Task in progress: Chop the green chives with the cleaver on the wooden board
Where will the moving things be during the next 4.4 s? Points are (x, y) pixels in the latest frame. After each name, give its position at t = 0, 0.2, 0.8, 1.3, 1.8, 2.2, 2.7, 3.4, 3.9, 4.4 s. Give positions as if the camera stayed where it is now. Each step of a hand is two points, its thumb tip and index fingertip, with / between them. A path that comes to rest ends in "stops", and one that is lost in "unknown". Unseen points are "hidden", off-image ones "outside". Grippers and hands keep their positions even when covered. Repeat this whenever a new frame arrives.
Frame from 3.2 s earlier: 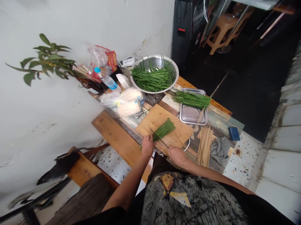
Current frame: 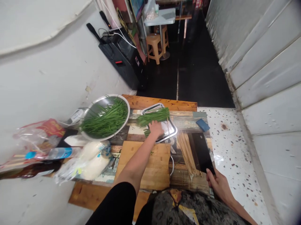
cleaver: (202, 152) (207, 154) (204, 157) (191, 153) (167, 157) (153, 155) (146, 156) (142, 151) (137, 166) (138, 176)
skewer of green chives: hidden hidden (151, 116) (110, 164) (130, 174) (132, 170) (134, 171) (133, 173) (137, 168) (140, 162)
left hand: (163, 130)/(160, 125) (169, 122)/(167, 124) (162, 120)/(162, 123) (121, 190)/(125, 202) (146, 173)/(148, 176) (149, 166)/(144, 163) (146, 159)/(138, 153) (146, 159)/(139, 153) (139, 179)/(128, 172) (139, 178)/(133, 172)
right hand: (206, 170)/(208, 175) (211, 172)/(213, 179) (213, 175)/(212, 178) (203, 169)/(203, 171) (180, 169)/(183, 171) (164, 166)/(167, 166) (157, 166)/(160, 166) (153, 159)/(157, 159) (151, 173)/(155, 172) (151, 184)/(154, 181)

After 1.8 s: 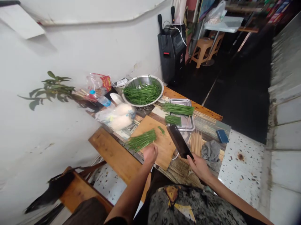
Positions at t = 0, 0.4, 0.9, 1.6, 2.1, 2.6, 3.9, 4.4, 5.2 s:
cleaver: (179, 142) (166, 135) (160, 134) (157, 129) (151, 136) (147, 145) (159, 146) (185, 143) (208, 154)
skewer of green chives: (142, 140) (144, 139) (144, 140) (143, 142) (148, 139) (151, 137) (151, 136) (151, 136) (169, 118)
left hand: (154, 146)/(154, 150) (158, 143)/(155, 139) (157, 137)/(153, 129) (158, 137)/(154, 130) (145, 148)/(140, 138) (145, 148)/(143, 141) (130, 106)/(130, 103) unknown
right hand: (188, 155)/(188, 160) (173, 147)/(174, 150) (167, 145)/(168, 147) (165, 139)/(167, 141) (160, 147)/(162, 149) (156, 156)/(158, 156) (168, 157)/(169, 160) (189, 157)/(189, 161) (211, 170)/(210, 176)

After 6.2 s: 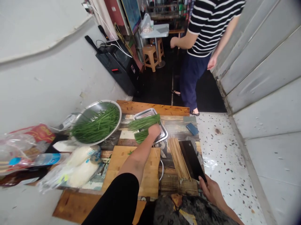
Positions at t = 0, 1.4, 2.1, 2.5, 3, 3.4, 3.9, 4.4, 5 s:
cleaver: (191, 160) (143, 159) (128, 161) (128, 160) (130, 160) (130, 160) (127, 156) (125, 175) (125, 181)
skewer of green chives: (145, 122) (116, 179) (117, 179) (117, 181) (118, 181) (118, 181) (120, 183) (122, 174) (125, 168)
left hand: (159, 126)/(158, 128) (138, 169)/(140, 173) (131, 165)/(123, 160) (130, 166)/(124, 161) (130, 166)/(125, 160) (130, 165)/(125, 161) (131, 167)/(125, 163) (128, 182)/(115, 179) (128, 183)/(123, 180)
right hand: (200, 177)/(198, 179) (155, 168)/(158, 170) (139, 168)/(143, 168) (139, 167)/(143, 166) (140, 166)/(145, 165) (139, 165)/(145, 164) (137, 162)/(142, 161) (138, 180)/(143, 178) (137, 184)/(143, 182)

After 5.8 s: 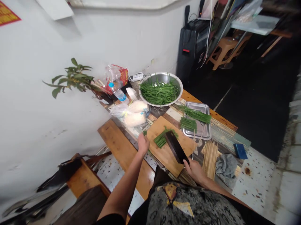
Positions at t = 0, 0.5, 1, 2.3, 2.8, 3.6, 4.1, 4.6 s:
cleaver: (176, 147) (193, 149) (209, 159) (245, 179) (244, 182) (197, 154) (171, 135) (167, 135)
skewer of green chives: (161, 139) (161, 139) (165, 136) (187, 123) stops
skewer of green chives: (196, 114) (196, 114) (196, 114) hidden (214, 107) (148, 145) (152, 143) (152, 143)
left hand: (146, 134)/(147, 131) (161, 99)/(162, 95) (165, 143)/(161, 133) unknown
right hand: (184, 160)/(183, 162) (199, 168)/(196, 168) (216, 179)/(214, 184) (252, 202)/(241, 202) (253, 205)/(243, 205) (208, 172)/(207, 175) (180, 148)/(181, 149) (175, 146)/(176, 146)

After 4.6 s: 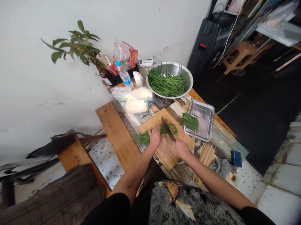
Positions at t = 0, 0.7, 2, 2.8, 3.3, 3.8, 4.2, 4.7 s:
cleaver: (168, 129) (167, 123) (156, 138) (161, 131) (211, 160) (226, 170) (226, 150) (223, 143)
skewer of green chives: (150, 135) (151, 135) (159, 132) (160, 130) (160, 130) (160, 130) (160, 130) (163, 128)
left hand: (163, 133)/(161, 126) (164, 133)/(161, 126) (152, 141)/(150, 139) (149, 139)/(151, 139) (173, 128)/(174, 125) (172, 79)/(174, 71) (170, 117)/(171, 105) (165, 134)/(161, 122)
right hand: (174, 142)/(175, 142) (173, 136)/(174, 138) (165, 151)/(166, 152) (169, 147)/(170, 149) (214, 180)/(210, 184) (220, 186)/(216, 189) (222, 169)/(228, 165) (218, 156)/(224, 153)

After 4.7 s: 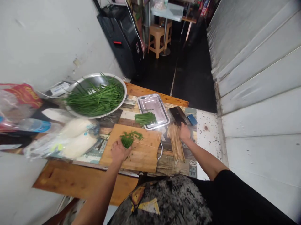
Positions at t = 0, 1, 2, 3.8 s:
skewer of green chives: (127, 142) (150, 115) hidden hidden
bunch of trimmed chive skewers: hidden hidden (145, 117) (190, 119)
left hand: (131, 146)/(120, 138) (147, 119)/(146, 108) (136, 126)/(131, 118) (135, 132)/(134, 138)

